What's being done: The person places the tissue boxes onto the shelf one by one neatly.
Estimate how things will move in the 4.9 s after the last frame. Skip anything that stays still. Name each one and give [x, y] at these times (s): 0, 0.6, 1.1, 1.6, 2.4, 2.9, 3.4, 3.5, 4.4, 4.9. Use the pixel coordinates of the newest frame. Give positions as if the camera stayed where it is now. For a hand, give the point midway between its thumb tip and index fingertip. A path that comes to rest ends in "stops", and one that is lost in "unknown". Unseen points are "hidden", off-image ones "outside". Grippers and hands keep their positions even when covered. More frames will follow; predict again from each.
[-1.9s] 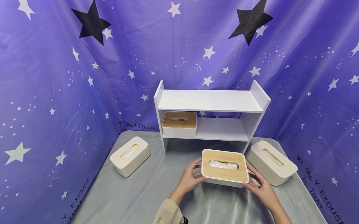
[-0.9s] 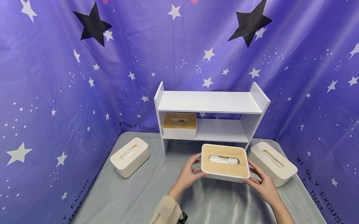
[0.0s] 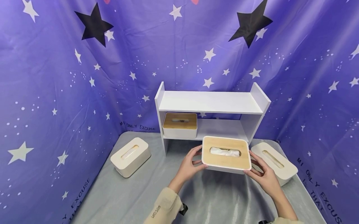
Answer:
white tissue box with wooden lid: [226, 154] [226, 150] [225, 148] [225, 146] [224, 141] [224, 139] [224, 137] [224, 137] [223, 135] [223, 133]
left hand: [208, 156] [208, 151] [207, 149] [208, 146] [208, 142] stops
right hand: [251, 162] [251, 157] [249, 153] [250, 151] [249, 147] [249, 148] [249, 148] [249, 147] [247, 148] [245, 146]

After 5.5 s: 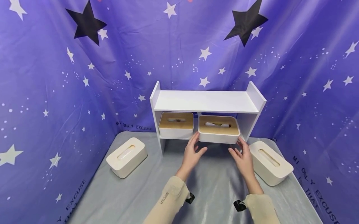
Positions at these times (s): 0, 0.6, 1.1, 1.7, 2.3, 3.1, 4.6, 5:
cream tissue box: [269, 162] [269, 162] [269, 162] [269, 162] [269, 162] [269, 162] [266, 164] [263, 172]
left hand: [205, 140] [207, 138] [208, 143] [211, 148] [214, 154] [212, 159] [208, 165] [210, 168]
right hand: [237, 143] [234, 142] [234, 147] [241, 155] [250, 159] [283, 166] [288, 173] [280, 181]

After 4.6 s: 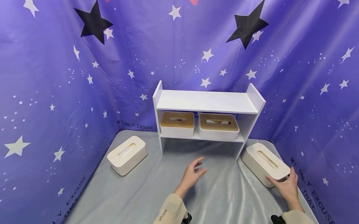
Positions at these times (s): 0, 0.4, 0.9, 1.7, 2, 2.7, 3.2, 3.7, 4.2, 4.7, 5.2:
cream tissue box: [265, 164] [262, 172] [244, 181] [230, 184] [231, 185] [226, 179] [226, 173] [223, 165] [221, 160] [220, 155] [218, 151]
left hand: [208, 164] [210, 167] [213, 171] [216, 180] [215, 181] [210, 174] [208, 169] [204, 161] [201, 156] [199, 152] [197, 148]
right hand: [285, 174] [278, 181] [266, 186] [252, 187] [252, 188] [249, 183] [250, 176] [248, 168] [247, 162] [247, 159] [245, 154]

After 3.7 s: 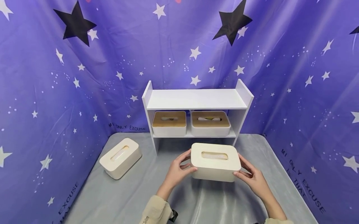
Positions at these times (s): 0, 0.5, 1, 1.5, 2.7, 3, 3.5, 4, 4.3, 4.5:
cream tissue box: [215, 162] [213, 157] [211, 153] [209, 148] [202, 134] [202, 130] [200, 122] [199, 117] [198, 114] [198, 112]
left hand: [197, 159] [193, 154] [191, 150] [188, 147] [180, 134] [179, 130] [177, 123] [174, 117] [174, 113] [174, 111]
right hand: [240, 163] [238, 157] [238, 154] [236, 149] [231, 135] [231, 131] [229, 123] [227, 116] [226, 111] [225, 110]

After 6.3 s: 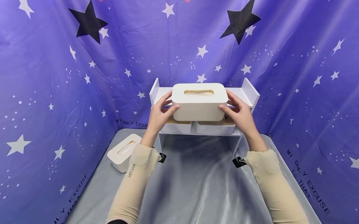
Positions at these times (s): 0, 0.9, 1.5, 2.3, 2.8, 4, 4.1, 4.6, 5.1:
cream tissue box: [199, 101] [196, 97] [191, 94] [185, 92] [182, 90] [176, 87] stops
left hand: [178, 98] [176, 94] [171, 92] [165, 97] [164, 99] [168, 105] [168, 105] [166, 107] [163, 109]
right hand: [226, 97] [223, 96] [218, 94] [210, 98] [207, 98] [197, 97] [197, 97] [196, 98] [195, 103]

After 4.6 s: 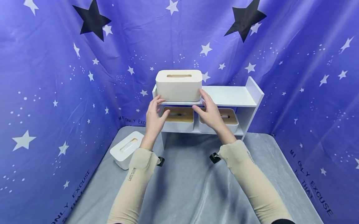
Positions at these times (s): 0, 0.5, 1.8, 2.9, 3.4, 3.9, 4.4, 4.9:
left hand: [169, 105] [166, 107] [156, 115] [147, 124] [142, 126] [136, 131] [131, 135] [124, 140]
right hand: [199, 97] [198, 101] [192, 118] [188, 133] [188, 138] [189, 142] [190, 144] [191, 146]

